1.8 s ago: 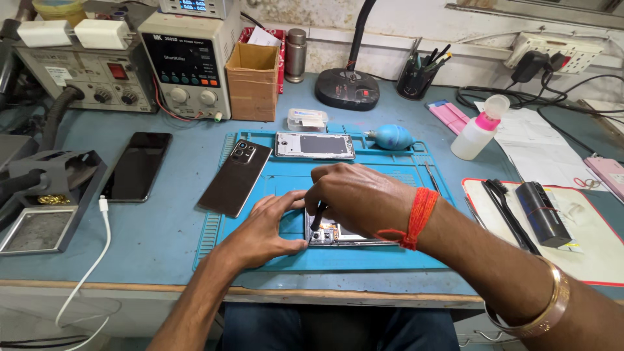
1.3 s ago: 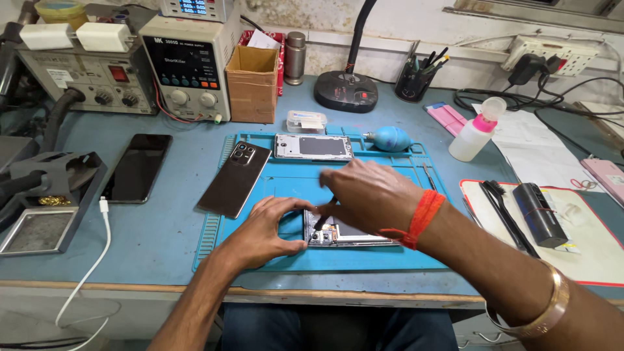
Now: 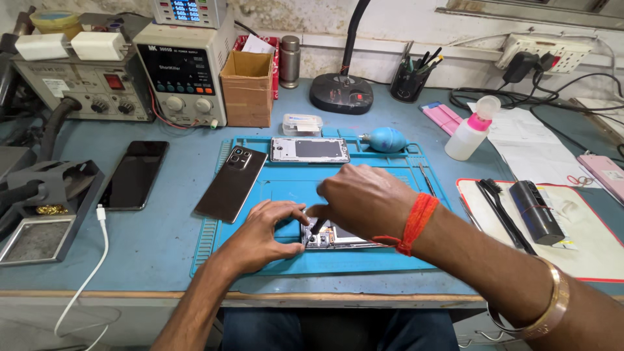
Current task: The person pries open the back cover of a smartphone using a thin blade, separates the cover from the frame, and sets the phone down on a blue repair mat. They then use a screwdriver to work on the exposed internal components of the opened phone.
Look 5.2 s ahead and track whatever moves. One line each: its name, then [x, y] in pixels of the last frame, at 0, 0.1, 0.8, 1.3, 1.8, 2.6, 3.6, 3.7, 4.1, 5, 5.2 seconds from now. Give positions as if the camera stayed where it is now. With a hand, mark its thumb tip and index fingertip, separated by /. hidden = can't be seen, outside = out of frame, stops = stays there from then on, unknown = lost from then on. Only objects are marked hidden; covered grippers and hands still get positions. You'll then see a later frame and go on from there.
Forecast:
black precision screwdriver: [323, 218] [319, 220] [321, 220] [322, 219] [323, 218] [332, 206] [349, 203] [349, 202] [345, 202] [337, 202] [338, 204]
left hand: [300, 251]/[305, 225] [300, 251]/[303, 224] [300, 252]/[304, 229] [300, 253]/[304, 230] [303, 255]/[304, 233] [304, 251]/[303, 246] [305, 245]/[301, 245] [305, 244]/[300, 243] [306, 239]/[300, 234] [304, 238]/[296, 233] [305, 237]/[294, 232]
right hand: [319, 223]/[331, 211] [324, 220]/[320, 225] [326, 221]/[325, 215] [327, 216]/[330, 214] [329, 219]/[326, 216] [336, 202]/[334, 198] [354, 200]/[351, 193] [354, 198]/[354, 193] [349, 197]/[350, 193] [342, 203]/[334, 198] [336, 201]/[347, 193]

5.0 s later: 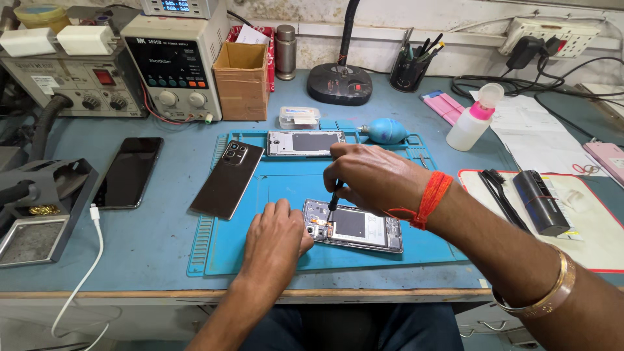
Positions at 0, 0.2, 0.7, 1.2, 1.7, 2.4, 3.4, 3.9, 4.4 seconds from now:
left hand: [304, 233]/[296, 228] [304, 232]/[294, 227] [314, 255]/[304, 193] [317, 250]/[308, 194] [317, 249]/[309, 196] [318, 250]/[310, 201] [319, 251]/[310, 201] stops
right hand: [341, 197]/[333, 192] [335, 195]/[346, 187] [336, 194]/[350, 184] [339, 201]/[332, 186] [338, 202]/[341, 190] [342, 202]/[336, 189] [352, 198]/[346, 192] [344, 182]/[344, 179] [342, 179]/[343, 179]

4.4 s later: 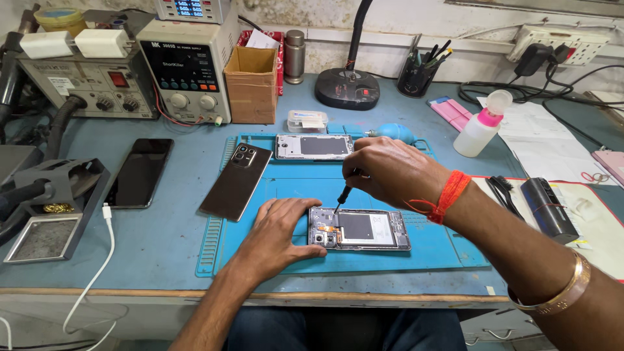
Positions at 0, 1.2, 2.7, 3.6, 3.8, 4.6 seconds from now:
black precision screwdriver: [346, 191] [344, 190] [345, 192] [348, 191] [348, 190] [374, 182]
left hand: [325, 258]/[317, 204] [323, 257]/[316, 204] [326, 257]/[318, 203] [328, 258]/[317, 205] [328, 256]/[317, 204] [330, 220]/[331, 214]
right hand: [349, 183]/[350, 183] [340, 192]/[331, 178] [351, 190]/[342, 185] [358, 186]/[351, 184] [359, 187]/[348, 182] [382, 183]/[379, 174]

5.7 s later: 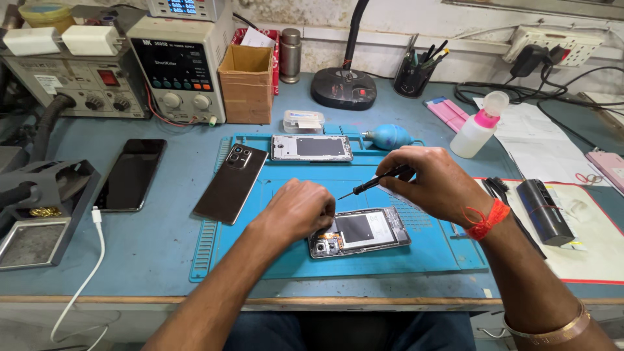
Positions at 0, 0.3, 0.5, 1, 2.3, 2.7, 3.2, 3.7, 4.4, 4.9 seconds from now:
black precision screwdriver: [373, 182] [368, 182] [369, 184] [372, 187] [342, 186] [337, 184] stops
left hand: [325, 223]/[326, 219] [327, 219]/[326, 220] [328, 224]/[326, 221] [324, 220]/[320, 220] [322, 264]/[320, 196] stops
right hand: [383, 184]/[381, 174] [377, 182]/[376, 173] [377, 185]/[376, 175] [381, 187]/[379, 179] [344, 184]/[343, 146] [338, 180]/[330, 144] [324, 181]/[321, 139] [327, 184]/[315, 141] [330, 180]/[321, 146] [334, 184]/[325, 141]

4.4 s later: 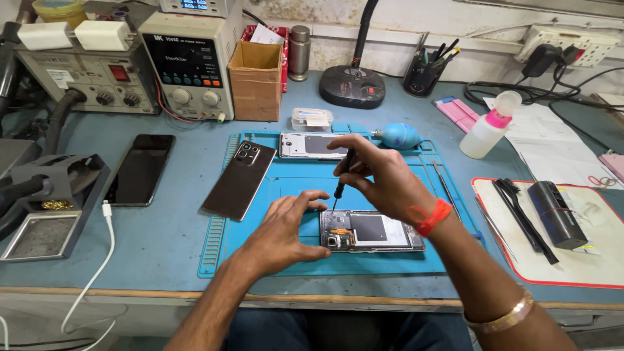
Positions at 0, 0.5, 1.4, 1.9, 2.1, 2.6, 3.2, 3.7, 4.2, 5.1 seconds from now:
black precision screwdriver: [342, 179] [343, 179] [343, 181] [338, 180] [342, 179] [343, 179] [344, 181] [343, 183] [345, 183] [420, 183]
left hand: [326, 259]/[325, 197] [325, 260]/[325, 196] [325, 260]/[326, 198] [324, 259]/[324, 198] [324, 260]/[325, 199] [323, 260]/[324, 199] [324, 259]/[325, 198] [323, 217]/[325, 204] [326, 212]/[323, 207] [321, 212]/[320, 208]
right hand: [338, 179]/[329, 144] [342, 182]/[333, 139] [337, 183]/[334, 141] [335, 184]/[321, 142] [334, 178]/[329, 144] [339, 184]/[333, 149] [341, 182]/[332, 150] [341, 178]/[337, 149] [344, 186]/[335, 163] [427, 178]/[439, 166]

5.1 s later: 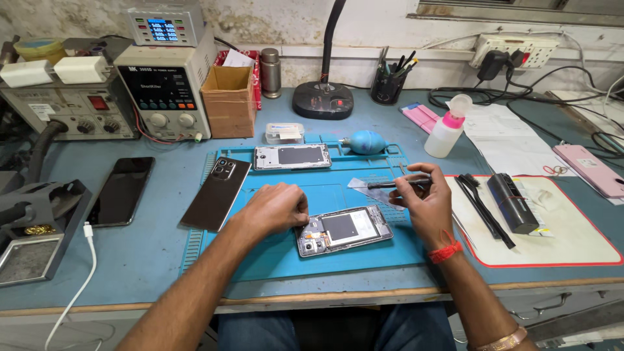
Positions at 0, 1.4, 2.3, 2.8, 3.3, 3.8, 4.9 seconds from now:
black precision screwdriver: [392, 184] [383, 193] [382, 193] [383, 194] [382, 193] [381, 195] [370, 193]
left hand: [302, 220]/[301, 216] [300, 224]/[299, 219] [303, 220]/[291, 216] [303, 221]/[299, 212] [297, 223]/[298, 220] [297, 223]/[291, 221] [276, 234]/[270, 229]
right hand: [398, 179]/[408, 167] [395, 186]/[406, 177] [396, 186]/[406, 177] [396, 186]/[405, 177] [396, 185]/[406, 176] [394, 187]/[404, 177] [381, 185]/[398, 166]

